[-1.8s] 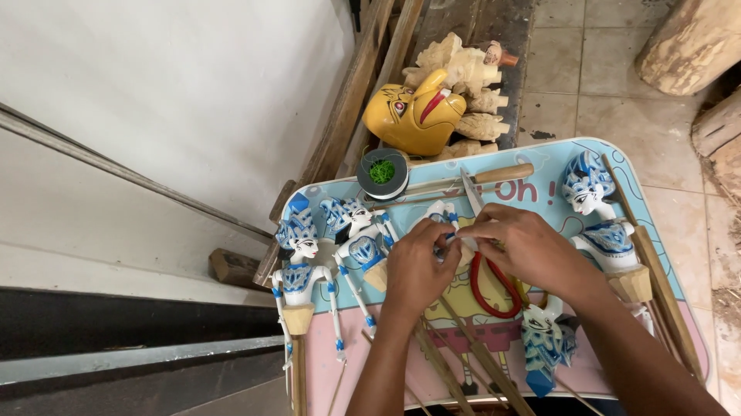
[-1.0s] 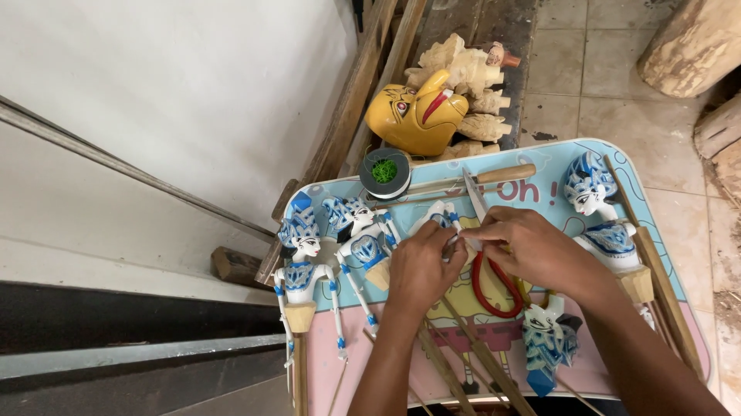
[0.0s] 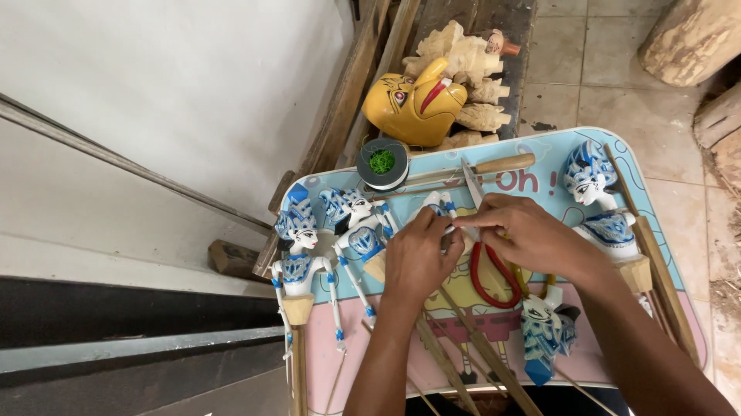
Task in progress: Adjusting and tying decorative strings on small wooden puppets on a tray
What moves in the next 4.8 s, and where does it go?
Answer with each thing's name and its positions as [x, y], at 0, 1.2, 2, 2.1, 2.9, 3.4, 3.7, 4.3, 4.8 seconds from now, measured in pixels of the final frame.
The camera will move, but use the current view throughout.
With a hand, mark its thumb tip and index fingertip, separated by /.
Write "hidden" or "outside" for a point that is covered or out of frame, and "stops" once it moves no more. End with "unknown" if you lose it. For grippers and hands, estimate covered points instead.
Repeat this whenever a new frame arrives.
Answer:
blue and white puppet torso: [437, 208] [436, 219] [438, 214] [439, 215] [440, 216] [439, 224] [434, 212] [447, 221] [442, 217]
left hand: [457, 232]/[450, 225] [451, 224]/[420, 206] [454, 227]/[411, 198] [453, 229]/[414, 201] [456, 225]/[421, 201] [454, 232]/[419, 207] [449, 218]/[417, 195] [463, 223]/[431, 207] [454, 222]/[423, 196]
right hand: [486, 232]/[456, 220] [472, 241]/[461, 224] [474, 244]/[460, 228] [475, 244]/[461, 228] [459, 248]/[455, 224] [501, 262]/[491, 237] [547, 341]/[526, 292] [557, 367]/[526, 301] [553, 352]/[529, 292]

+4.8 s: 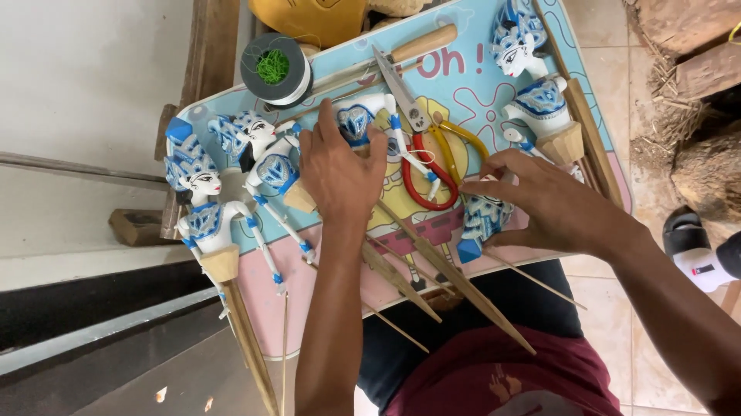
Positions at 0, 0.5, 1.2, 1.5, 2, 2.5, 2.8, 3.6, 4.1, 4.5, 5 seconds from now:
blue and white puppet torso: [355, 122] [348, 122] [353, 123] [357, 123] [361, 130] [357, 131] [339, 138] [341, 146] [343, 145] [333, 143] [306, 133]
puppet head with blue crown: [484, 217] [462, 151] [380, 33] [390, 26] [374, 35] [354, 47] [333, 58] [312, 73] [306, 74] [281, 78] [229, 81]
tapered wooden rod: [460, 281] [460, 281] [460, 281] [460, 281] [460, 281] [460, 281] [460, 281] [460, 281] [431, 267] [435, 260] [433, 254]
left hand: [369, 126]/[327, 101] [364, 127]/[318, 93] [365, 134]/[323, 104] [374, 136]/[321, 92] [389, 137]/[346, 104] [390, 135]/[340, 101] [353, 131]/[297, 83] [329, 114]/[314, 84] [324, 111]/[307, 83] [302, 115]/[289, 90] [247, 117]/[250, 95]
right hand: [493, 243]/[463, 188] [445, 185]/[466, 116] [376, 43]/[377, 17] [389, 26]/[391, 25] [386, 38]/[387, 33] [354, 73]/[372, 30] [311, 101]/[340, 34] [355, 88]/[348, 60] [379, 219]/[401, 211] [382, 221]/[402, 209] [387, 214]/[382, 191]

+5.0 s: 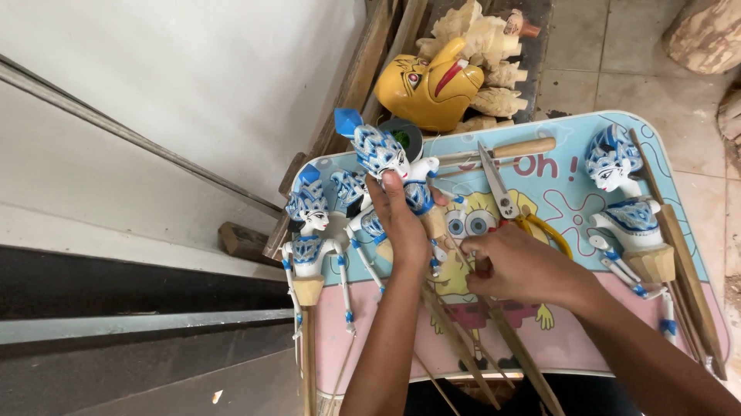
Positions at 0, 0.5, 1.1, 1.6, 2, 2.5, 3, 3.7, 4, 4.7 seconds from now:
blue and white puppet torso: [419, 198] [422, 197] [418, 198] [408, 197] [410, 200] [406, 206] [404, 209] [412, 205] [414, 213] [412, 215]
puppet head with blue crown: [376, 149] [375, 149] [368, 152] [354, 157] [356, 157] [345, 165] [336, 171] [342, 158] [331, 162] [330, 172]
tapered wooden rod: [507, 330] [510, 328] [515, 312] [513, 302] [530, 283] [534, 284] [536, 282] stops
left hand: [382, 177]/[380, 160] [375, 174]/[397, 157] [370, 178]/[389, 161] [359, 183]/[380, 160] [359, 182]/[396, 164] [351, 186]/[393, 168] [346, 190]/[396, 174] [371, 175]/[384, 162] [352, 178]/[370, 172] [350, 179]/[369, 174]
right hand: [470, 281]/[466, 259] [460, 250]/[449, 246] [465, 265]/[444, 246] [468, 258]/[445, 249] [470, 246]/[457, 252] [477, 257]/[449, 230] [470, 253]/[474, 276] [475, 242]/[477, 265] [471, 243]/[470, 266] [471, 246]/[466, 270]

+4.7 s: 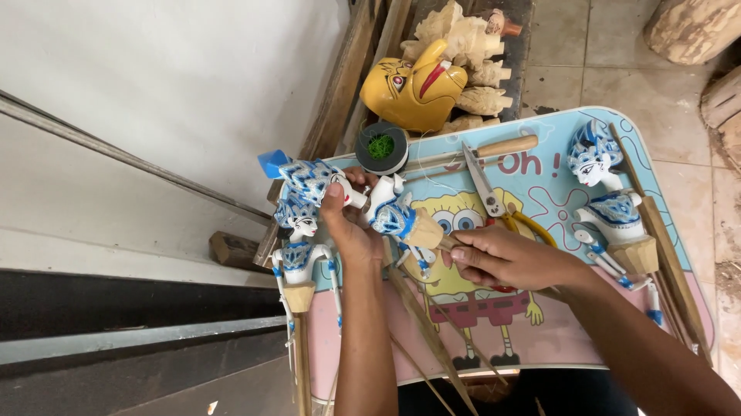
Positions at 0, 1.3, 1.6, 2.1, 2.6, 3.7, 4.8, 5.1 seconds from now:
blue and white puppet torso: [396, 220] [393, 212] [396, 207] [422, 196] [435, 197] [468, 193] stops
puppet head with blue crown: [313, 180] [314, 177] [330, 153] [367, 132] [390, 137] [428, 135] [435, 137] [439, 138]
tapered wooden rod: [515, 277] [500, 273] [502, 280] [499, 311] [509, 304] [548, 315] [545, 325] [544, 325]
left hand: [333, 186]/[352, 181] [335, 174]/[363, 174] [347, 185]/[362, 164] [428, 181]/[450, 177] [439, 177]/[451, 198] [438, 223]/[423, 186] [374, 188]/[376, 188] [377, 211]/[376, 205]
right hand: [456, 248]/[452, 271] [448, 244]/[447, 263] [448, 245]/[448, 272] [471, 238]/[486, 238] [472, 209]/[468, 176] [476, 204]/[468, 184] stops

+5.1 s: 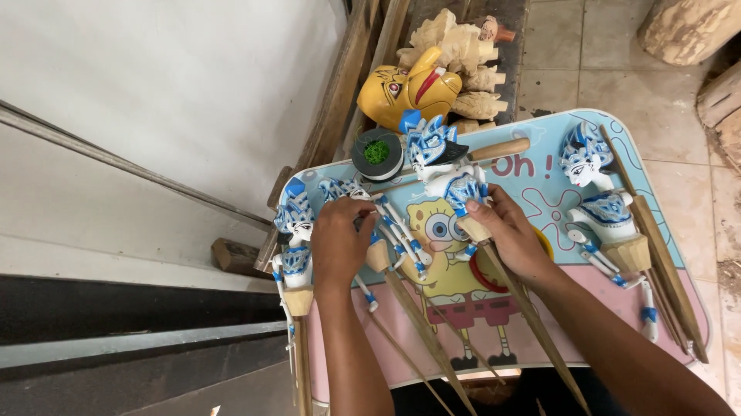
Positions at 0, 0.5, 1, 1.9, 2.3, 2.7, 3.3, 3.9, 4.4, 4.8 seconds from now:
blue and white puppet torso: [463, 194] [464, 194] [467, 195] [466, 195] [466, 195] [467, 195] [471, 198] [463, 206] [453, 228] [447, 232]
puppet head with blue crown: [431, 142] [434, 145] [436, 145] [435, 146] [435, 145] [436, 146] [453, 136] [443, 142] [422, 165] [410, 182]
tapered wooden rod: [536, 322] [535, 322] [535, 322] [535, 322] [534, 321] [534, 321] [504, 330] [501, 334] [513, 343] [511, 348]
white and blue puppet arm: [395, 240] [395, 240] [395, 240] [396, 246] [397, 248] [408, 242] [391, 192] [396, 194] [381, 187] hidden
left hand: [373, 215]/[372, 208] [378, 220]/[382, 211] [363, 206]/[368, 197] [394, 234]/[394, 232] [391, 258]/[399, 248] [402, 240]/[407, 237] [395, 199]/[403, 197] [418, 192]/[425, 198] [420, 185]/[411, 191] [411, 176]/[407, 187]
right hand: [469, 201]/[462, 189] [471, 203]/[463, 192] [474, 202]/[465, 193] [474, 201]/[465, 192] [476, 201]/[467, 193] [475, 201]/[466, 192] [476, 208]/[479, 195] [466, 220]/[477, 204] [448, 250]/[463, 215] [439, 252]/[460, 222]

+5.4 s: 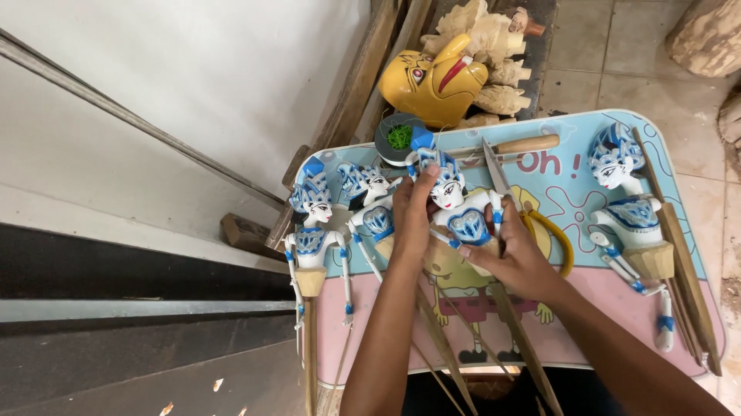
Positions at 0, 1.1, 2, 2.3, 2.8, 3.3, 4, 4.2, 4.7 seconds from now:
blue and white puppet torso: [469, 226] [471, 230] [353, 236] [358, 246] hidden hidden [351, 247] stops
puppet head with blue crown: [438, 173] [441, 178] [320, 187] [319, 193] [339, 191] stops
tapered wooden rod: [523, 347] [535, 348] [391, 362] [394, 361] [372, 366] [370, 371] [368, 344] [368, 336] [367, 316]
left hand: [438, 164]/[439, 174] [452, 165]/[448, 175] [347, 199]/[302, 197] [349, 205]/[297, 197] [353, 207]/[312, 197] [353, 205]/[313, 193] [402, 295]/[397, 280] [411, 299]/[404, 279] [439, 296]/[438, 278]
right hand: [459, 243]/[481, 212] [467, 243]/[484, 227] [344, 251]/[363, 236] [353, 253]/[363, 226] [374, 260]/[382, 245] [426, 253]/[412, 242] [436, 315]/[432, 291] [418, 320]/[417, 296] [446, 309]/[442, 291]

